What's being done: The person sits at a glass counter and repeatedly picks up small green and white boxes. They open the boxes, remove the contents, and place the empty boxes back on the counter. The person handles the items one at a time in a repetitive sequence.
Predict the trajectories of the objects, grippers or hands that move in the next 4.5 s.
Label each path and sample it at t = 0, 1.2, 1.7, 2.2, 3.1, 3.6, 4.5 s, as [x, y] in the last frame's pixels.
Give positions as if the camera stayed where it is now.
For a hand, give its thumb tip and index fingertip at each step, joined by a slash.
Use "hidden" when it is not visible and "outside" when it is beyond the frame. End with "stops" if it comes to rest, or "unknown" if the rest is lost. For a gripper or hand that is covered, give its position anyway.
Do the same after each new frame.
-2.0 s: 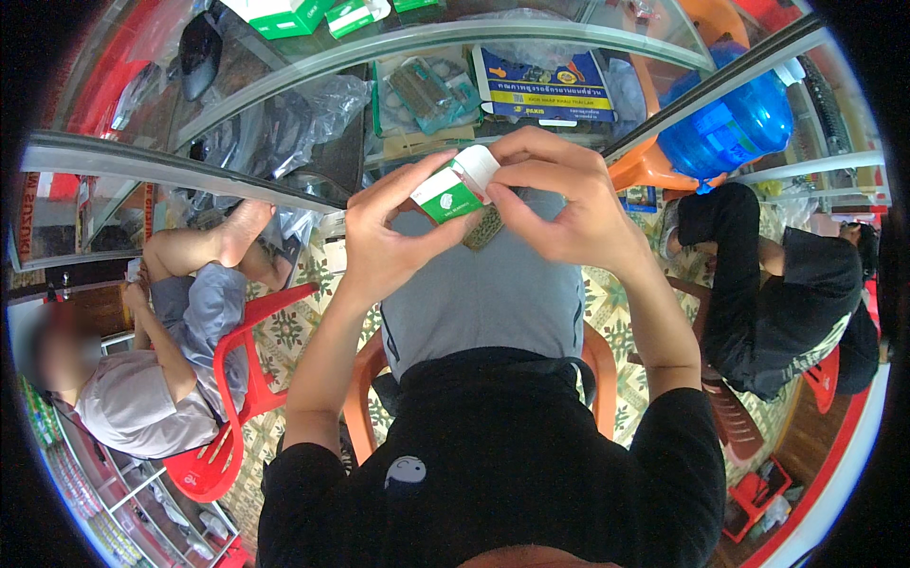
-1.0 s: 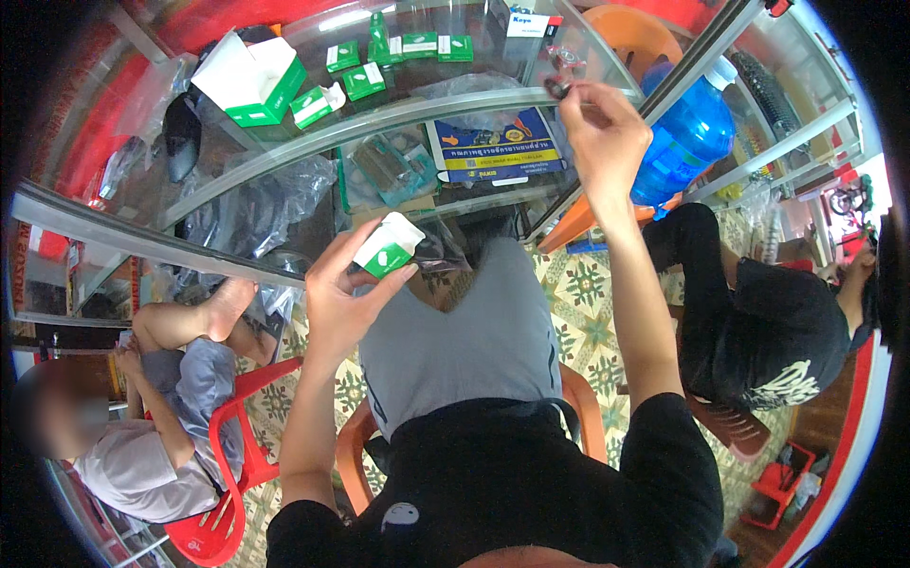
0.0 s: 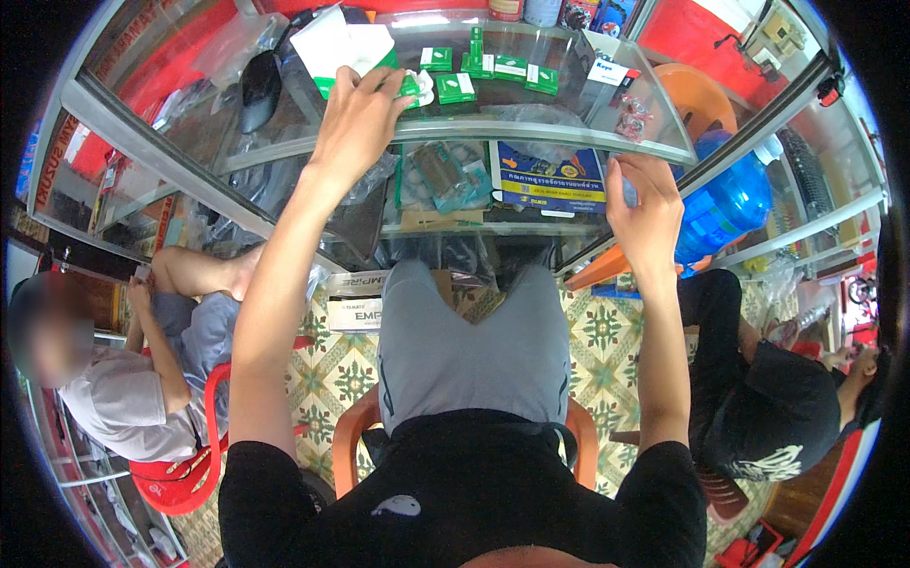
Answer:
small green and white box: [408, 85] [389, 80] stops
small green and white box: [455, 88] [527, 190] [502, 245] [498, 257] [486, 260] [480, 253] [452, 243]
left hand: [405, 101]/[400, 72] [518, 220]/[525, 159] [505, 272]/[517, 217] [506, 275]/[511, 229] [493, 287]/[488, 234] [488, 281]/[477, 226] [459, 267]/[448, 219]
right hand: [615, 163]/[619, 164] [532, 201]/[518, 199] [534, 244]/[521, 235] [527, 260]/[518, 247] [511, 264]/[508, 235] [515, 274]/[511, 262] [595, 188]/[592, 183]

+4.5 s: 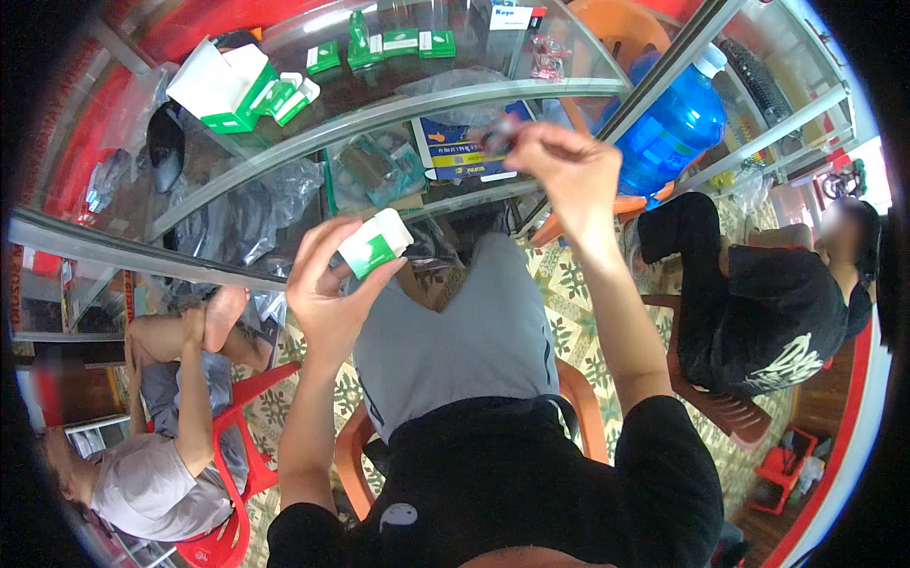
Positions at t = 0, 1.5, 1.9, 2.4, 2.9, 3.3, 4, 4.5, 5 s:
small green and white box: [374, 246] [284, 123] stops
small green and white box: [437, 44] [436, 43] [444, 41] [381, 193] [392, 238] [394, 235] [406, 261] [408, 246] [414, 250]
bearing in clear red wrapper: [500, 138] [550, 49] stops
left hand: [393, 265]/[365, 221] [335, 161]/[323, 138] [393, 229]/[385, 205] [410, 235]/[364, 158] [373, 255]/[389, 203] [363, 243]/[372, 199] [364, 257]/[395, 221] [431, 270]/[391, 220] [422, 269]/[404, 225]
right hand: [516, 143]/[512, 138] [440, 56]/[445, 26] [434, 59]/[440, 31] [417, 220]/[385, 161] [427, 252]/[400, 196] [416, 243]/[418, 224] [430, 266]/[403, 231] [422, 248]/[419, 230] [442, 248]/[431, 232]

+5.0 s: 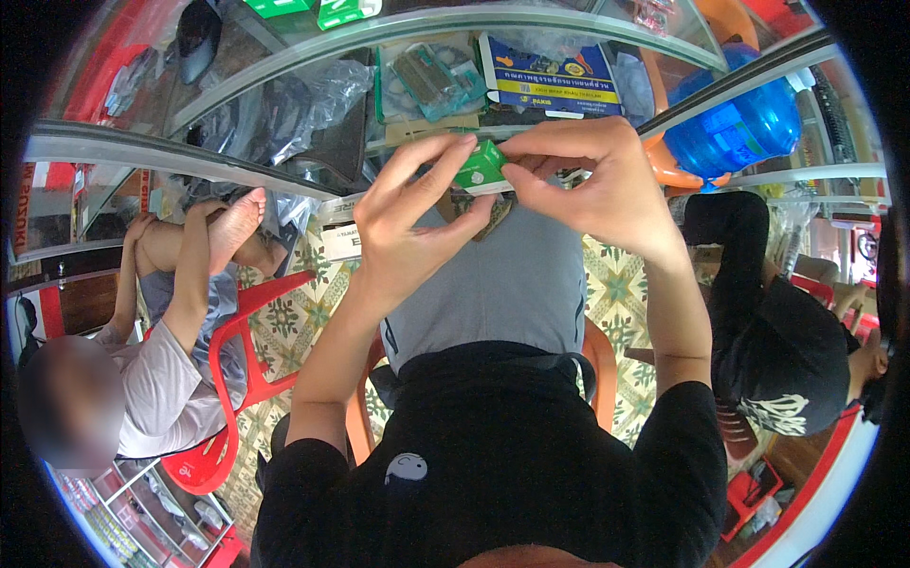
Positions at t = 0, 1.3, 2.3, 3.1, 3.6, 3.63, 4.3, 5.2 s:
small green and white box: [483, 168] [476, 181] [477, 184] [450, 177] [447, 188] [443, 187] [346, 4] [334, 0]
bearing in clear red wrapper: hidden hidden hidden [601, 69] [647, 6] stops
left hand: [481, 191]/[474, 138] [477, 208]/[472, 149] [465, 204]/[474, 159] [446, 209]/[437, 153] [444, 219]/[431, 166] [442, 219]/[429, 166] [339, 43]/[331, 9] [538, 248]/[548, 219]
right hand: [514, 172]/[504, 152] [507, 171]/[491, 132] [507, 191]/[496, 174] [615, 83]/[612, 80] [662, 11]/[664, 4] [665, 12]/[667, 5] [638, 65]/[638, 62] outside

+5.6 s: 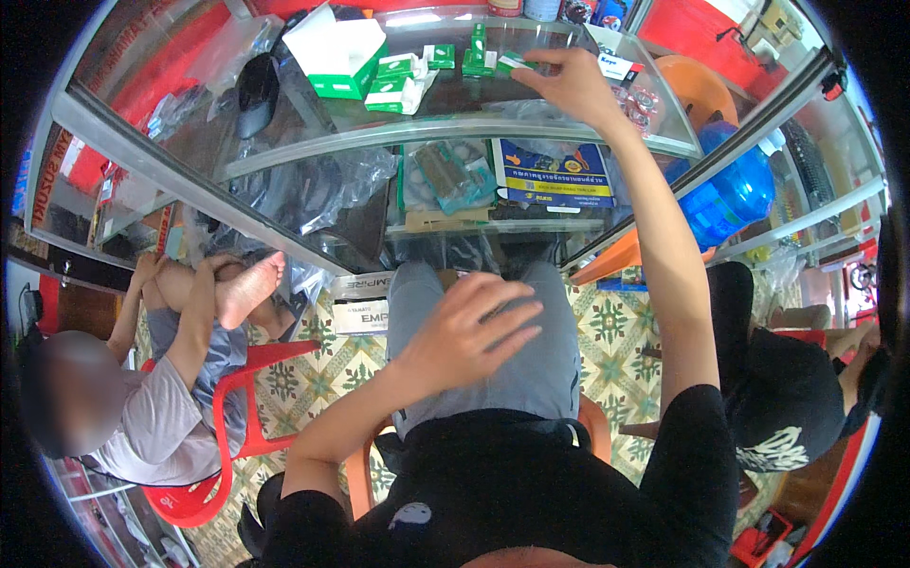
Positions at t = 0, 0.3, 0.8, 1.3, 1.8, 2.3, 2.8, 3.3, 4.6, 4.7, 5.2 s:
small green and white box: [516, 65] [500, 166] [491, 228] [492, 256] [485, 252] [482, 260] [483, 261] [483, 263] [482, 276] [483, 277] [492, 280]
left hand: [527, 332]/[535, 305] [501, 251]/[447, 176] [502, 265]/[471, 192] [455, 261]/[498, 240] [501, 287]/[478, 224] [490, 280]/[480, 232] [488, 279]/[484, 234] [491, 283]/[482, 235] [491, 297]/[488, 247] [491, 295]/[490, 247] [494, 293]/[499, 257]
right hand: [516, 77]/[525, 60] [530, 188]/[513, 160] [512, 267]/[503, 219] [518, 259]/[505, 225] [507, 261]/[507, 245] [514, 265]/[504, 252] [516, 266]/[509, 250] [515, 265]/[501, 228] [517, 279]/[511, 259] [517, 279]/[512, 257] [513, 281]/[502, 265]

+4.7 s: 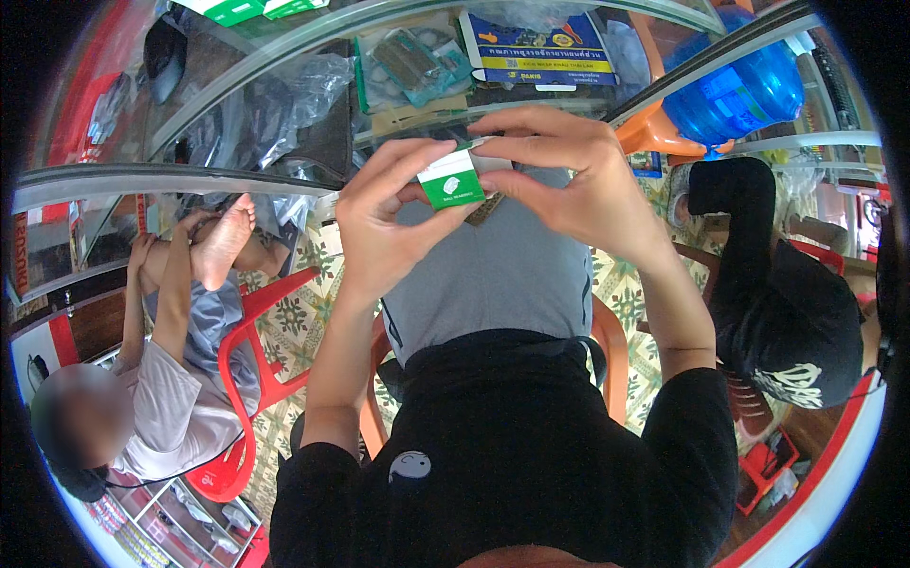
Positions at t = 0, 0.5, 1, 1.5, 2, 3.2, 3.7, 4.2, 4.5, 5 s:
small green and white box: [451, 179] [467, 179] [450, 171] [442, 174] [406, 155] [282, 10] [283, 11] [251, 36] [238, 45] [238, 45]
large open green and white carton: [225, 9] [225, 9] [225, 9] [225, 9] [225, 9] [225, 9] [225, 9] [225, 9] outside outside
bearing in clear red wrapper: hidden hidden [498, 154] outside outside outside stops
left hand: [467, 200]/[453, 141] [470, 197]/[467, 152] [458, 188]/[442, 138] [449, 197]/[428, 145] [420, 177]/[388, 128] [295, 50]/[267, 5] [281, 17]/outside [276, 14]/outside outside outside
right hand: [494, 178]/[483, 151] [491, 180]/[476, 161] [524, 153]/[511, 141] outside outside [526, 17]/[532, 8] [504, 40]/[510, 32] [515, 53]/[524, 49] [526, 60]/[536, 56] [556, 79]/[564, 74]

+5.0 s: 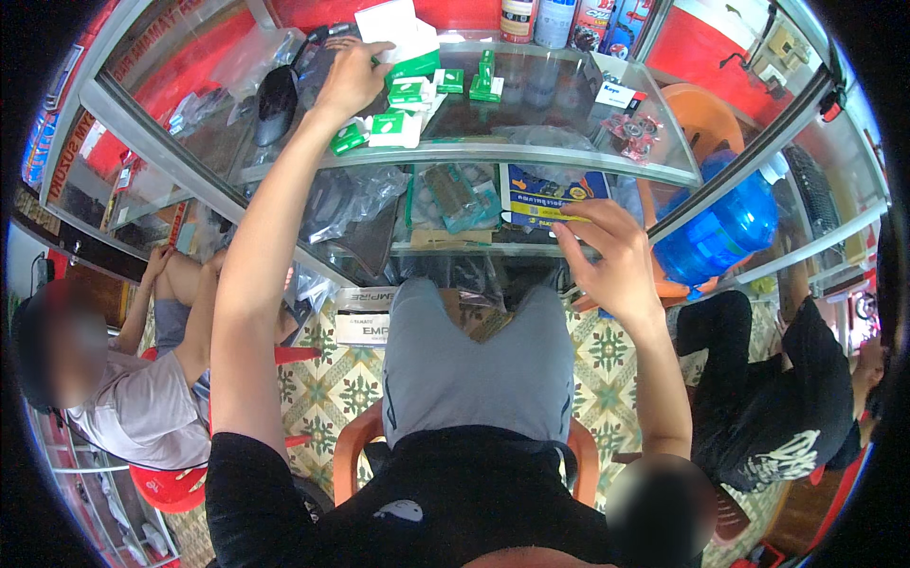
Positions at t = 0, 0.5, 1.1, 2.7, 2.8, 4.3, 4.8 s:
small green and white box: [449, 81] [449, 81] [449, 81] [450, 78] [450, 76] [499, 262] [491, 274]
large open green and white carton: [402, 43] [448, 31] [445, 35] [445, 35] [445, 35] hidden hidden
left hand: [389, 66]/[392, 50] [441, 50]/[442, 34] [409, 104]/[411, 80] [448, 90]/[454, 66] [450, 90]/[455, 67] [501, 286]/[491, 227] [488, 294]/[491, 246]
right hand: [564, 231]/[570, 227] [576, 237]/[582, 235] [571, 237]/[577, 236] [560, 248]/[568, 248] [562, 249]/[570, 249] [515, 268]/[520, 251] [516, 284]/[515, 268]

